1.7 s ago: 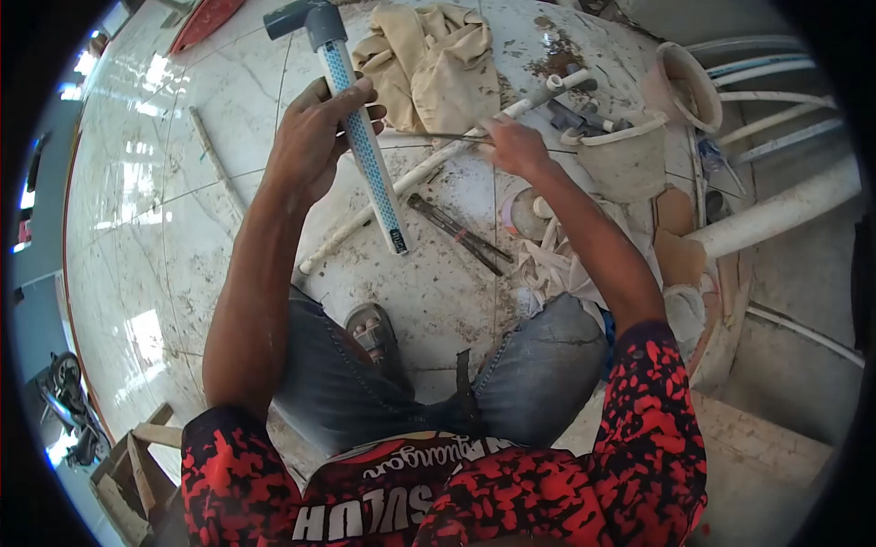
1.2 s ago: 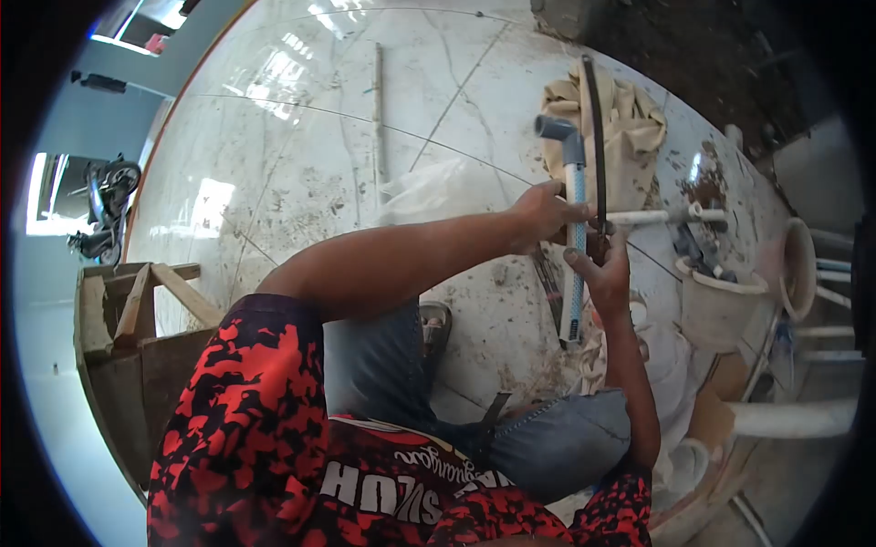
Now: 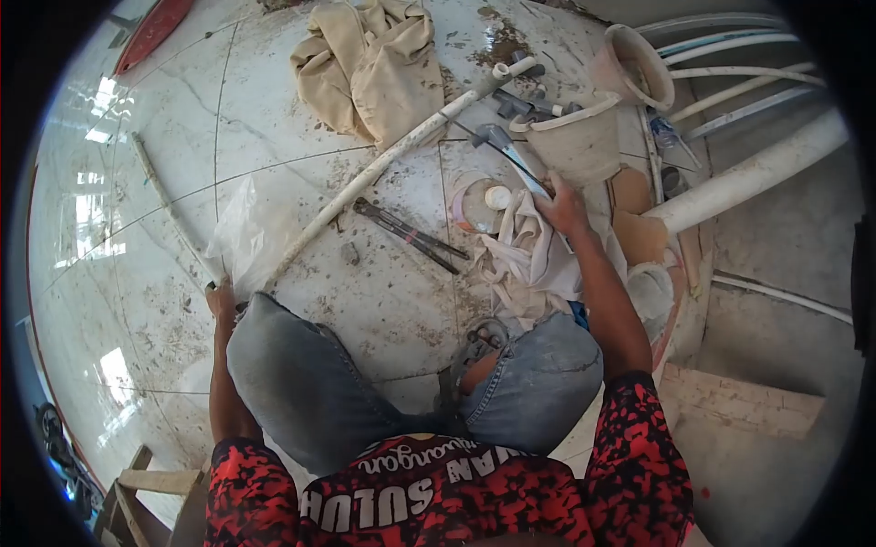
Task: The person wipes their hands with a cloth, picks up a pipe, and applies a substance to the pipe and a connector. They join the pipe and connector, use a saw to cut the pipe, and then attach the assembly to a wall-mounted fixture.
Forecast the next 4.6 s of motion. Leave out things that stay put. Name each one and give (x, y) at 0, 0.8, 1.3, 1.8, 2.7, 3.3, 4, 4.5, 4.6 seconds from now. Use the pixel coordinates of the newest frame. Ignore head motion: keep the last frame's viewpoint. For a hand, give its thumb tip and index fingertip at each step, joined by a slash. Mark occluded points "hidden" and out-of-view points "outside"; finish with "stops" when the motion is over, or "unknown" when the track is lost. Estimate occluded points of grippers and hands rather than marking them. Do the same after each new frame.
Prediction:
short blue-and-white pipe with grey elbow: (521, 168) (536, 163) (532, 187) stops
thin hacksaw blade with orange end: (486, 145) (517, 163) (474, 146) (416, 196) (390, 177) (420, 211) (417, 235) (375, 239) (375, 239)
long white L-shaped pipe with grey elbow: (753, 71) (753, 71) (753, 71) (735, 78) (720, 84) (787, 121) hidden hidden hidden
left hand: (224, 274)/(217, 282) (226, 251)/(216, 260) (438, 146)/(463, 105) (399, 208)/(394, 208) (373, 195)/(371, 194) (384, 221)/(385, 215) (390, 236)/(387, 229) unknown
right hand: (534, 197)/(543, 177) (552, 193)/(562, 176) (513, 178)/(512, 174) (684, 166)/(684, 167) (635, 162)/(646, 162) (667, 223)/(672, 224) (707, 314)/(717, 284) (663, 292)/(675, 245) (620, 275)/(635, 235)

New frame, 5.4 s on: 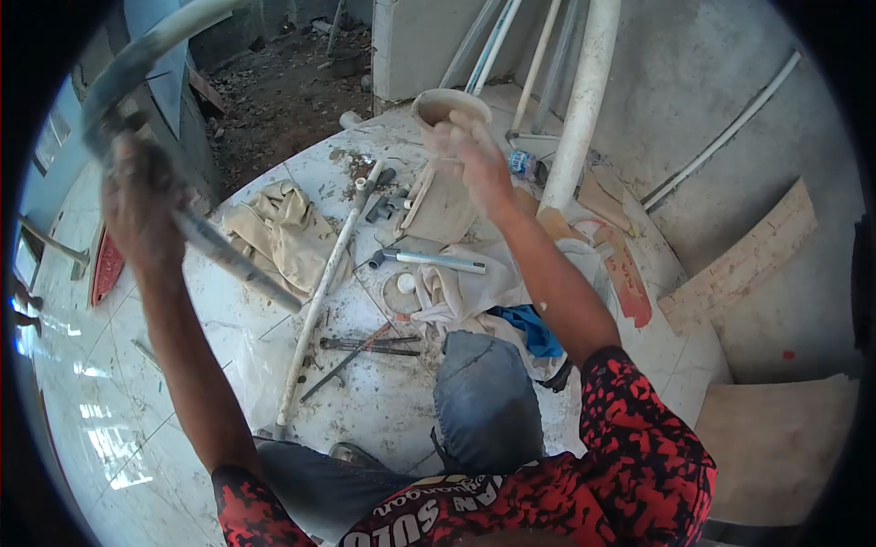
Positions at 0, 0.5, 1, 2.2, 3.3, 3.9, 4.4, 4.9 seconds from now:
long white L-shaped pipe with grey elbow: (199, 16) (247, 50) (188, 77) (183, 75) (415, 224) (439, 239) (458, 250) (465, 267)
left hand: (123, 136)/(148, 123) (72, 227)/(99, 214) (71, 258)/(86, 248) (98, 257)/(116, 242) (337, 271)/(330, 255) (371, 288)/(362, 264) (363, 291)/(359, 269) (379, 299)/(370, 269)
right hand: (456, 134)/(451, 119) (385, 8)/(359, 26) (294, 36)/(303, 10) outside (538, 190)/(522, 168) (532, 209)/(518, 194) (546, 242)/(541, 220) (515, 287)/(525, 247)

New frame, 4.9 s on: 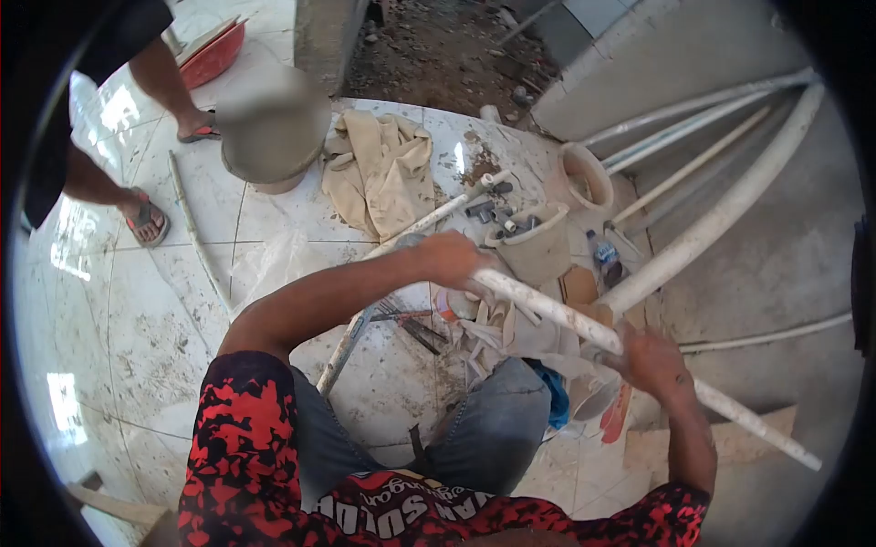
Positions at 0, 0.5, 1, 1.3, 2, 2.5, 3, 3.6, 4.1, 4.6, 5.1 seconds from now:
long white L-shaped pipe with grey elbow: (575, 323) (611, 307) (578, 311) (552, 294) (545, 284) (603, 247) (623, 268) (606, 262) (532, 289) (509, 306) (508, 301)
left hand: (477, 296)/(484, 265) (423, 256)/(428, 243) (423, 267)/(423, 257) (442, 256)/(449, 237) (424, 238)/(427, 213) (421, 241)/(416, 234) (406, 237)/(401, 222) (447, 229)/(437, 227) (426, 184)/(412, 178) (400, 177)/(393, 203) (420, 194)/(408, 206)
right hand: (605, 362)/(626, 338) (680, 354)/(689, 338) (640, 344)/(646, 322) (613, 336)/(616, 315) (612, 331)/(617, 315) (648, 316)/(658, 299) (655, 326)/(661, 314) (643, 328)/(653, 306) (580, 358)/(586, 336) (555, 374)/(561, 352) (550, 365)/(555, 346)

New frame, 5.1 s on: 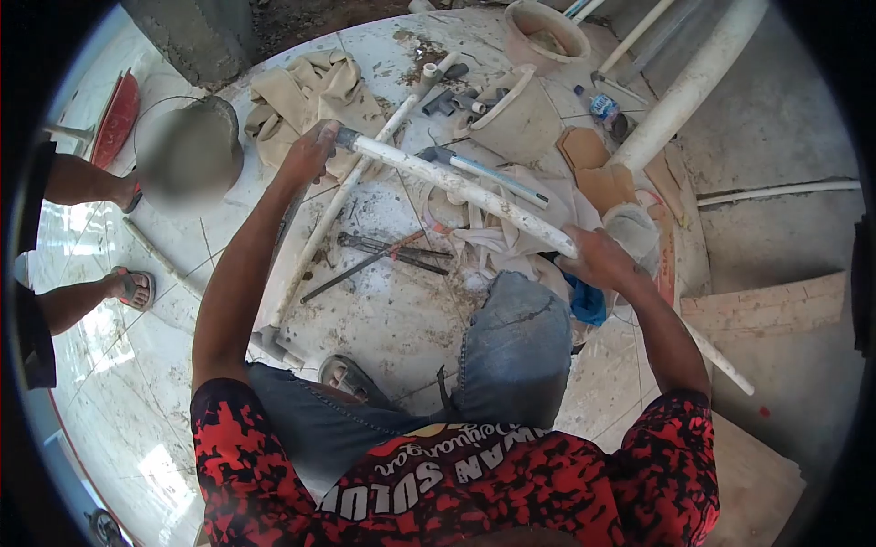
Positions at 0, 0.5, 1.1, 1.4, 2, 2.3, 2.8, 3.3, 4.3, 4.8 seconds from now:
long white L-shaped pipe with grey elbow: (486, 200) (545, 175) hidden hidden hidden hidden hidden hidden hidden hidden
left hand: (336, 124)/(335, 141) (284, 116)/(314, 132) unknown
right hand: (564, 261)/(563, 236) (671, 247)/(666, 217) unknown

